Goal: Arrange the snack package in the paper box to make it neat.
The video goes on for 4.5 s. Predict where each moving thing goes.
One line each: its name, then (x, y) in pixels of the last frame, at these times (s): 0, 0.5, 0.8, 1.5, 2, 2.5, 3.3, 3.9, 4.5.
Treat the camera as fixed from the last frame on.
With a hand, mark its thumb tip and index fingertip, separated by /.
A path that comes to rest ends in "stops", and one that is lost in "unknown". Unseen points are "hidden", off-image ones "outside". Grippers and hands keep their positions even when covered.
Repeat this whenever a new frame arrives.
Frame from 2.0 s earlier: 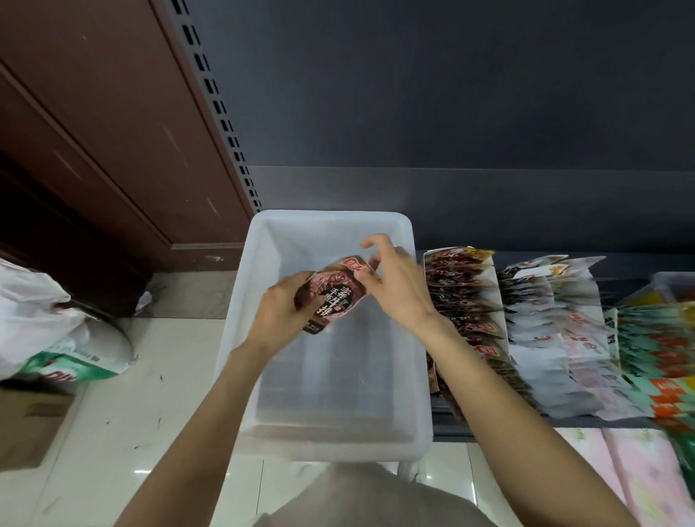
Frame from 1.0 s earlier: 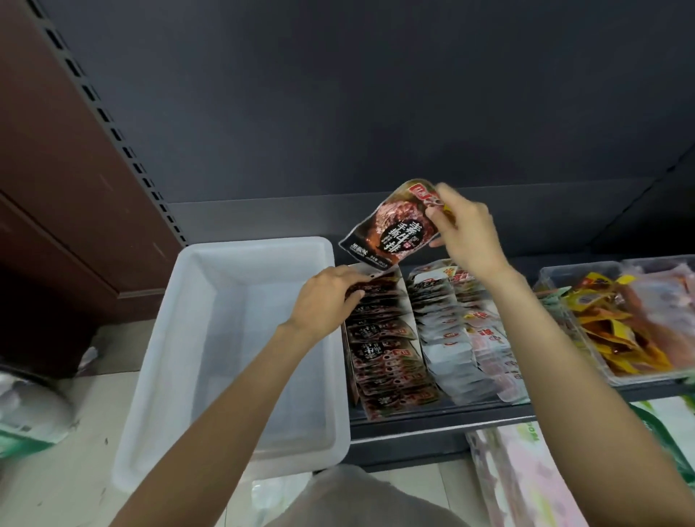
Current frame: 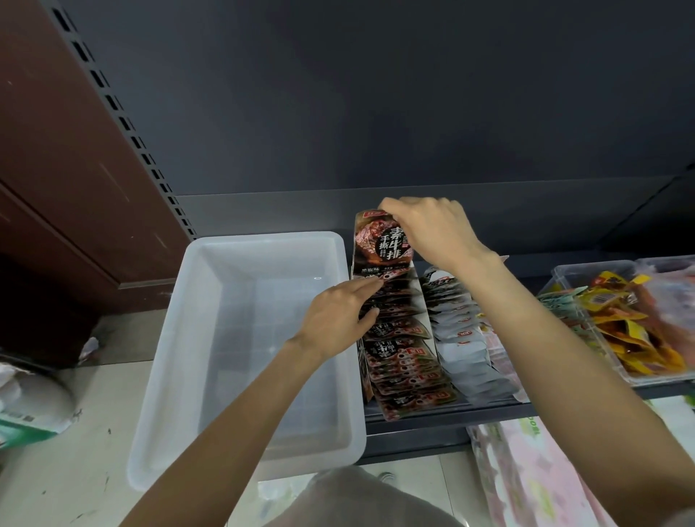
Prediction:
dark brown snack packet: (382, 242) (387, 245) (372, 260) (374, 263) (386, 259) stops
bunch of green and orange snack packets: (570, 317) (570, 317) (570, 317) (570, 317) (570, 317) (570, 317) (574, 345) (574, 348) (588, 351)
left hand: (378, 303)/(383, 270) (356, 269)/(351, 261) (352, 270)/(356, 263) (360, 263)/(362, 257) (496, 305)/(497, 282) (548, 325)/(541, 304) (561, 363)/(551, 349) (566, 382)/(563, 348) (568, 335)/(557, 316)
right hand: (413, 216)/(390, 209) (400, 229)/(397, 216) (391, 246)/(382, 244) (399, 266)/(389, 258) (570, 301)/(569, 276) (579, 334)/(569, 275) (560, 309)/(560, 295) (562, 318)/(547, 296) (584, 333)/(549, 301)

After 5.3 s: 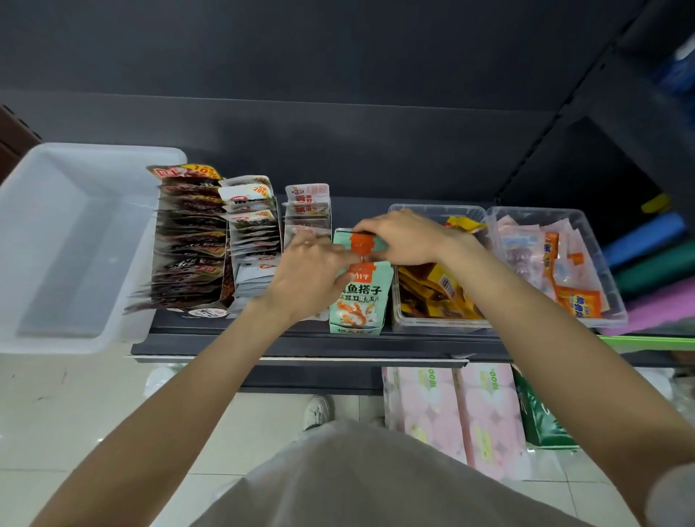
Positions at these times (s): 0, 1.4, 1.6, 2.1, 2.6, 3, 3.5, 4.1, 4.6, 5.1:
left hand: (346, 273)/(351, 263) (366, 320)/(364, 255) (374, 295)/(348, 237) (376, 299)/(337, 235) (375, 258)/(349, 229) (347, 235)/(330, 213) (349, 238)/(337, 215) (351, 240)/(335, 222) stops
right hand: (357, 255)/(351, 236) (342, 240)/(351, 239) (358, 230)/(360, 239) (351, 230)/(356, 238) (371, 216)/(365, 199) (372, 229)/(387, 206) (380, 231)/(389, 208) (387, 224)/(391, 208) (377, 231)/(371, 224) (366, 229)/(362, 226)

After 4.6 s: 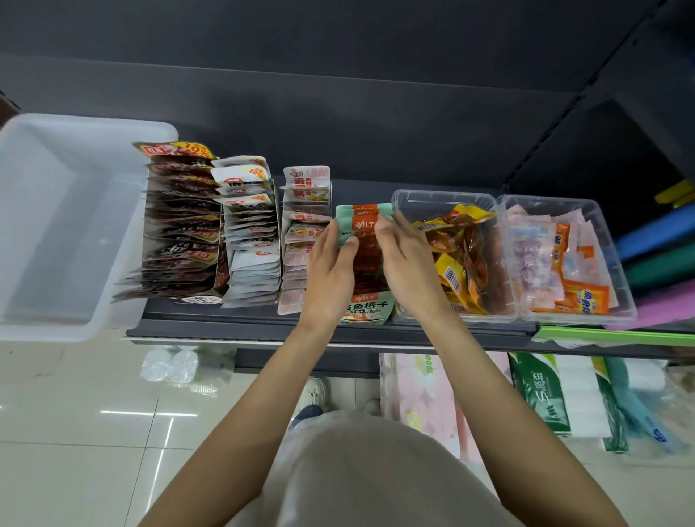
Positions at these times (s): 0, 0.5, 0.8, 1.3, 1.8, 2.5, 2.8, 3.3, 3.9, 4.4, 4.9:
bunch of green and orange snack packets: (366, 263) (366, 267) (367, 267) (370, 267) (368, 264) (362, 261) (365, 263) (369, 271) (369, 272) stops
left hand: (350, 234)/(337, 213) (349, 228)/(336, 208) (360, 235)/(337, 210) (363, 239)/(339, 210) (360, 234)/(337, 206) (353, 250)/(334, 223) (363, 243)/(340, 210) (362, 253)/(336, 225) (362, 263)/(341, 255) (362, 264)/(349, 259) (360, 262)/(346, 262)
right hand: (380, 221)/(374, 211) (369, 217)/(364, 213) (357, 213)/(364, 228) (362, 204)/(360, 213) (392, 218)/(392, 189) (363, 238)/(376, 202) (375, 227)/(382, 199) (351, 223)/(360, 235) (359, 220)/(364, 237) (360, 236)/(349, 238) (372, 231)/(346, 229)

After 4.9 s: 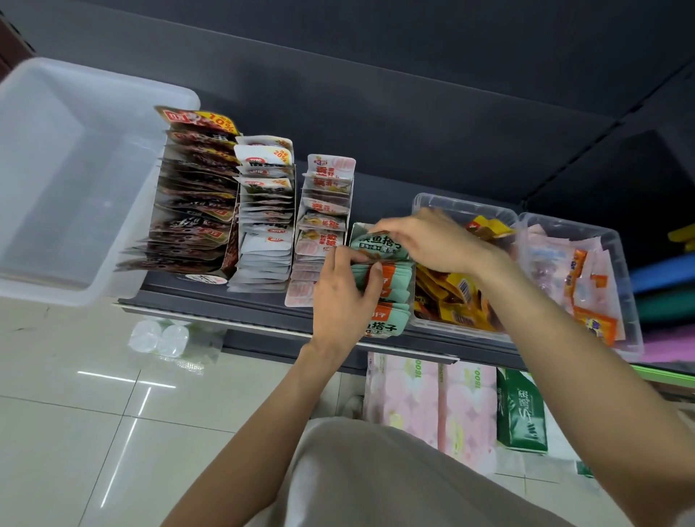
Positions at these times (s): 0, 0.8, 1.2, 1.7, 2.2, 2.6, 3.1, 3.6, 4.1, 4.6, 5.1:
bunch of green and orange snack packets: (382, 278) (382, 280) (381, 270) (381, 267) (380, 261) (381, 262) (383, 260) (381, 261) stops
left hand: (376, 262)/(361, 260) (380, 258)/(351, 220) (374, 234)/(354, 205) (362, 232)/(356, 206) (376, 280)/(352, 233) (371, 255)/(354, 227) (371, 242)/(348, 216) (371, 243)/(355, 215) (308, 238)/(322, 225) (301, 266)/(306, 244) (307, 241)/(303, 221)
right hand: (391, 232)/(364, 226) (409, 227)/(407, 199) (401, 230)/(412, 206) (413, 240)/(426, 201) (394, 277)/(415, 247) (400, 278)/(423, 252) (398, 275)/(419, 250) (390, 236)/(420, 197) (399, 217)/(393, 180) (328, 188)/(325, 164) (321, 189)/(320, 181)

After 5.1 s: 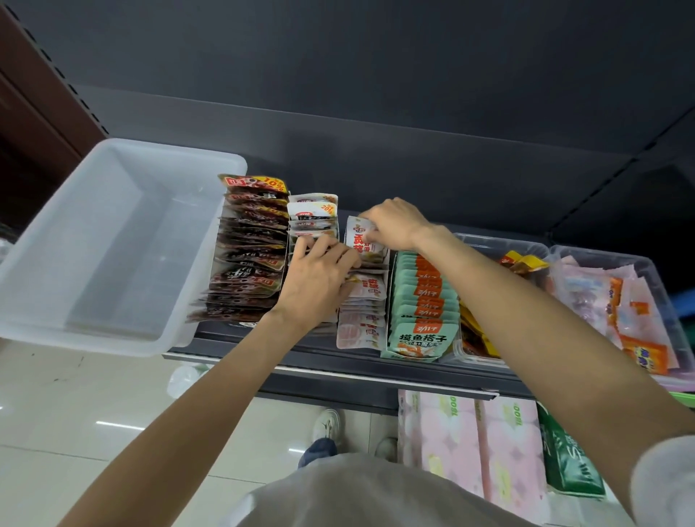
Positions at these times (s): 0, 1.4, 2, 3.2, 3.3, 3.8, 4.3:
bunch of white and pink snack packets: (364, 283) (367, 287) (370, 279) (367, 278) (367, 280) (373, 263) (375, 260)
left hand: (353, 284)/(350, 266) (357, 368)/(360, 319) (365, 277)/(371, 246) (352, 279)/(363, 267) (354, 278)/(362, 265) (384, 277)/(357, 236) (393, 250)/(362, 218)
right hand: (361, 235)/(359, 227) (373, 239)/(373, 231) (375, 234)/(368, 224) (373, 234)/(380, 241) (370, 238)/(369, 241) (391, 225)/(372, 207) (396, 207)/(384, 217)

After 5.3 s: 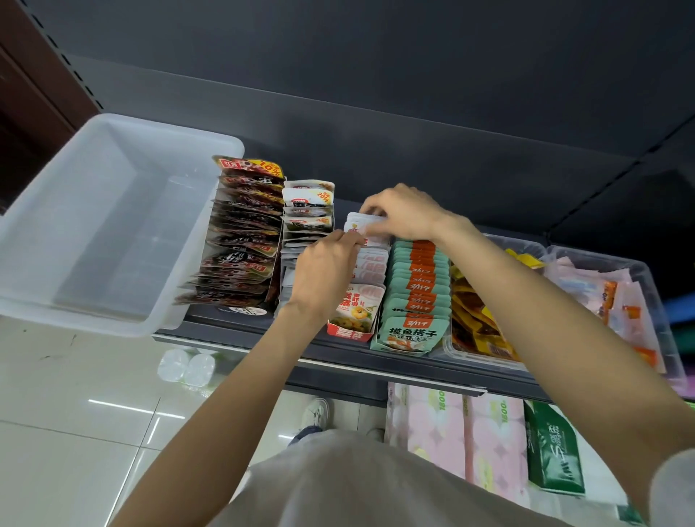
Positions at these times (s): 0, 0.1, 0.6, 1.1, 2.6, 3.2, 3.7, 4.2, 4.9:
bunch of white and pink snack packets: (363, 272) (363, 270) (368, 255) (369, 252) (368, 267) (364, 265) (366, 260) (365, 266) (363, 267)
left hand: (350, 250)/(358, 245) (352, 242)/(359, 237) (368, 278)/(362, 238) (382, 263)/(362, 221) (373, 245)/(350, 210) (367, 262)/(353, 231) (379, 268)/(349, 233) (381, 253)/(350, 215) (381, 246)/(352, 205)
right hand: (360, 229)/(361, 221) (376, 207)/(369, 208) (385, 209)/(369, 189) (388, 206)/(371, 195) (393, 221)/(383, 192) (377, 262)/(377, 246) (394, 231)/(383, 200) (405, 213)/(403, 188) (398, 217)/(392, 217)

